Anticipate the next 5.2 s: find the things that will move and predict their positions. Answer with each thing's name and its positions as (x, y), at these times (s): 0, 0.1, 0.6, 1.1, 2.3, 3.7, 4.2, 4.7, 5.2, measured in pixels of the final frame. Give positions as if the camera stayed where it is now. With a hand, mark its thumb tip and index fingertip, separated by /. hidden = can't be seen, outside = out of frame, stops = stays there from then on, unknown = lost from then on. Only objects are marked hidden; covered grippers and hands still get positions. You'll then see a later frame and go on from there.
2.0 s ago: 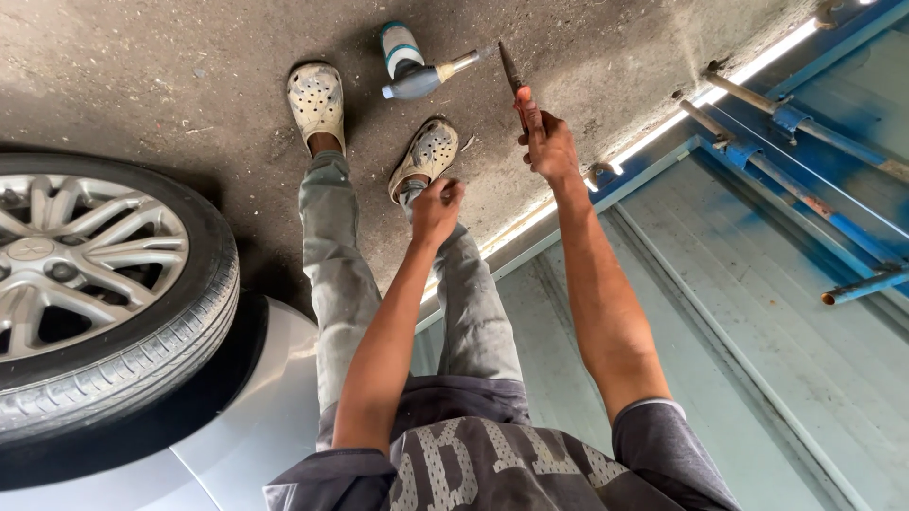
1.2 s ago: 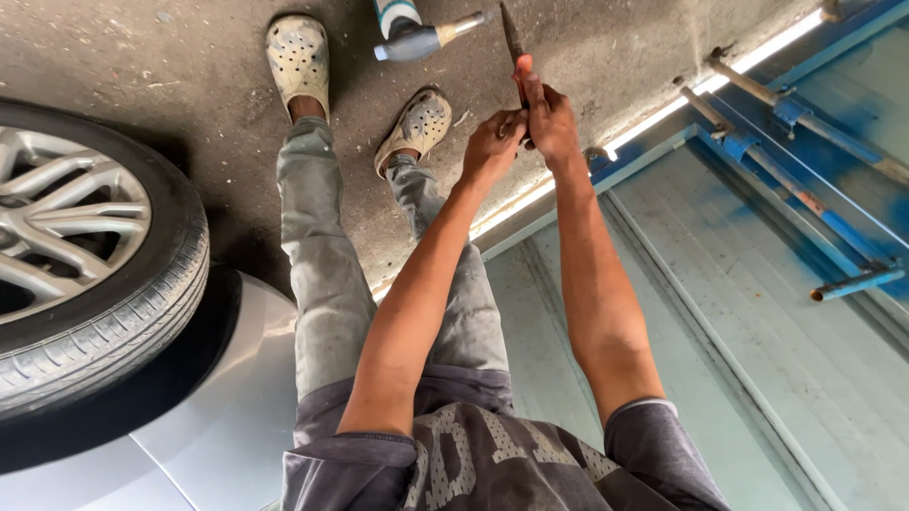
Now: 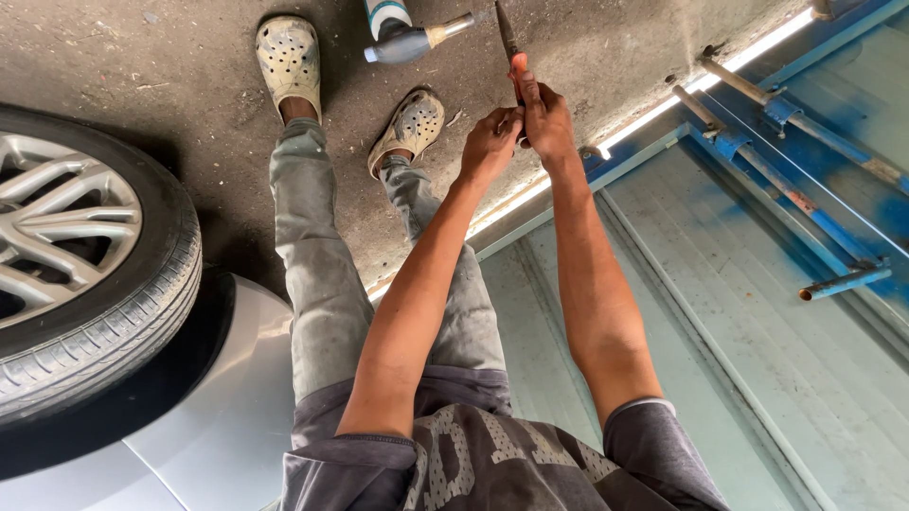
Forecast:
long-nose pliers with orange and black handles: (517, 61) (517, 61) (518, 60) (519, 61) (534, 71) (637, 228) (900, 51) outside hidden
left hand: (518, 111)/(521, 115) (519, 111)/(521, 119) (520, 110)/(522, 117) (521, 112)/(523, 116) (539, 129)/(543, 133) (604, 279)/(592, 218) (723, 283)/(652, 142) (851, 285)/(721, 92) outside/(731, 73)
right hand: (527, 71)/(520, 87) (527, 72)/(522, 83) (528, 71)/(522, 83) (529, 73)/(523, 84) (546, 91)/(533, 92) (615, 422)/(595, 242) (681, 396)/(747, 76) unknown

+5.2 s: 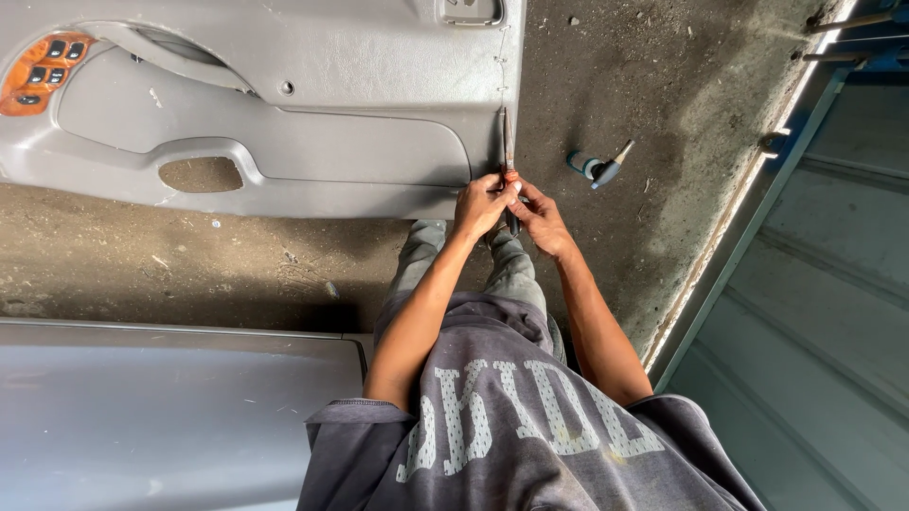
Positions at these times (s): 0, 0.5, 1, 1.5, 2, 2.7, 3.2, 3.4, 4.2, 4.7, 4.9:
long-nose pliers with orange and black handles: (510, 170) (509, 170) (510, 167) (510, 165) (512, 164) (514, 169) (520, 168) (525, 164) (542, 150) (552, 141) (556, 137)
left hand: (518, 186)/(510, 178) (516, 183)/(509, 176) (493, 194)/(487, 197) (435, 192)/(444, 195) (431, 196)/(442, 199) (429, 198)/(441, 201) (429, 199)/(447, 199) (430, 199)/(449, 201) stops
right hand: (510, 197)/(506, 176) (509, 196)/(508, 177) (510, 193)/(513, 172) (509, 191)/(512, 170) (510, 189)/(515, 169) (512, 193)/(518, 173) (523, 188)/(530, 172) (529, 181)/(534, 173) (551, 156)/(547, 174) (568, 143)/(562, 156) (572, 137)/(565, 147)

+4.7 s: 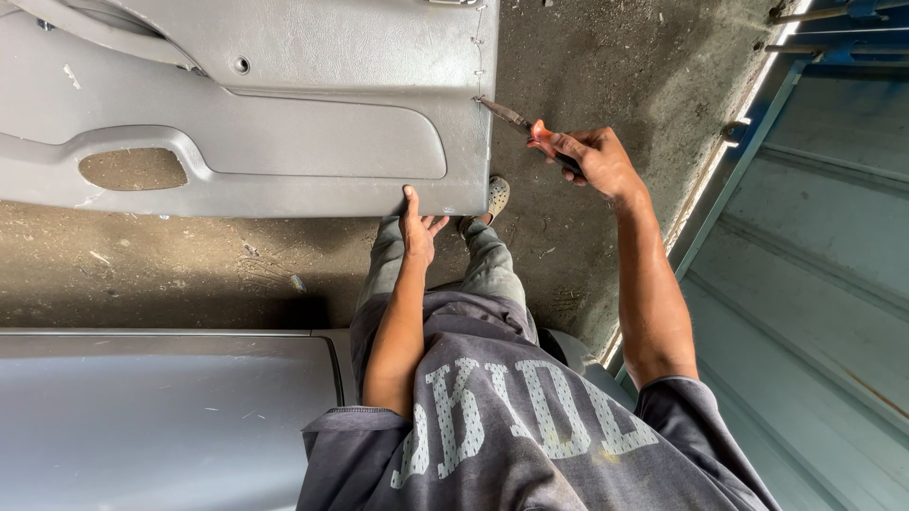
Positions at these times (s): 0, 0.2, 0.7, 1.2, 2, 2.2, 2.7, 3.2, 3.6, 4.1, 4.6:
long-nose pliers with orange and black handles: (535, 132) (540, 128) (537, 130) (538, 151) (553, 105) (553, 90) (549, 96) (541, 109) (538, 94) (541, 88) (539, 96)
left hand: (408, 190)/(421, 193) (408, 191)/(420, 195) (406, 190)/(424, 191) (406, 187)/(423, 188) (431, 187)/(435, 185) (433, 187)/(434, 189) (434, 186)/(439, 186) (432, 185)/(435, 189) stops
right hand: (553, 135)/(545, 147) (557, 128)/(549, 138) (551, 151)/(550, 137) (550, 176)/(541, 147) (572, 121)/(558, 91) (571, 114)/(558, 83) (569, 118)/(554, 89) (558, 122)/(542, 97) (556, 111)/(536, 78) (560, 98)/(541, 63) (556, 104)/(537, 69)

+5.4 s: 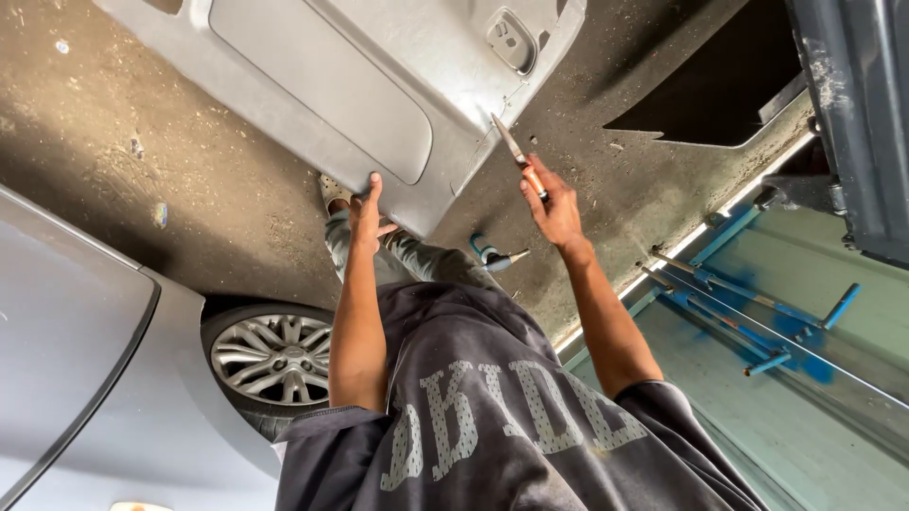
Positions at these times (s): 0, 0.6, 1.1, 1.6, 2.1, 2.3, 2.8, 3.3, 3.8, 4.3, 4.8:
long-nose pliers with orange and black handles: (523, 162) (540, 158) (532, 180) (511, 221) (496, 196) (490, 190) (486, 157) (448, 185) (444, 170) (388, 45) outside
left hand: (377, 177)/(367, 187) (391, 175)/(342, 183) (390, 185)/(349, 184) (397, 194)/(382, 189) (479, 204)/(451, 188) (511, 212)/(491, 203) (495, 188)/(476, 166) (462, 211)/(439, 187) (460, 194)/(439, 175) (402, 65)/(396, 71) outside
right hand: (523, 183)/(532, 154) (516, 184)/(523, 168) (512, 199)/(513, 190) (497, 243)/(499, 219) (486, 224)/(484, 202) (481, 219)/(481, 193) (476, 199)/(482, 169) (442, 211)/(439, 182) (444, 201)/(433, 173) (382, 79)/(380, 55) outside

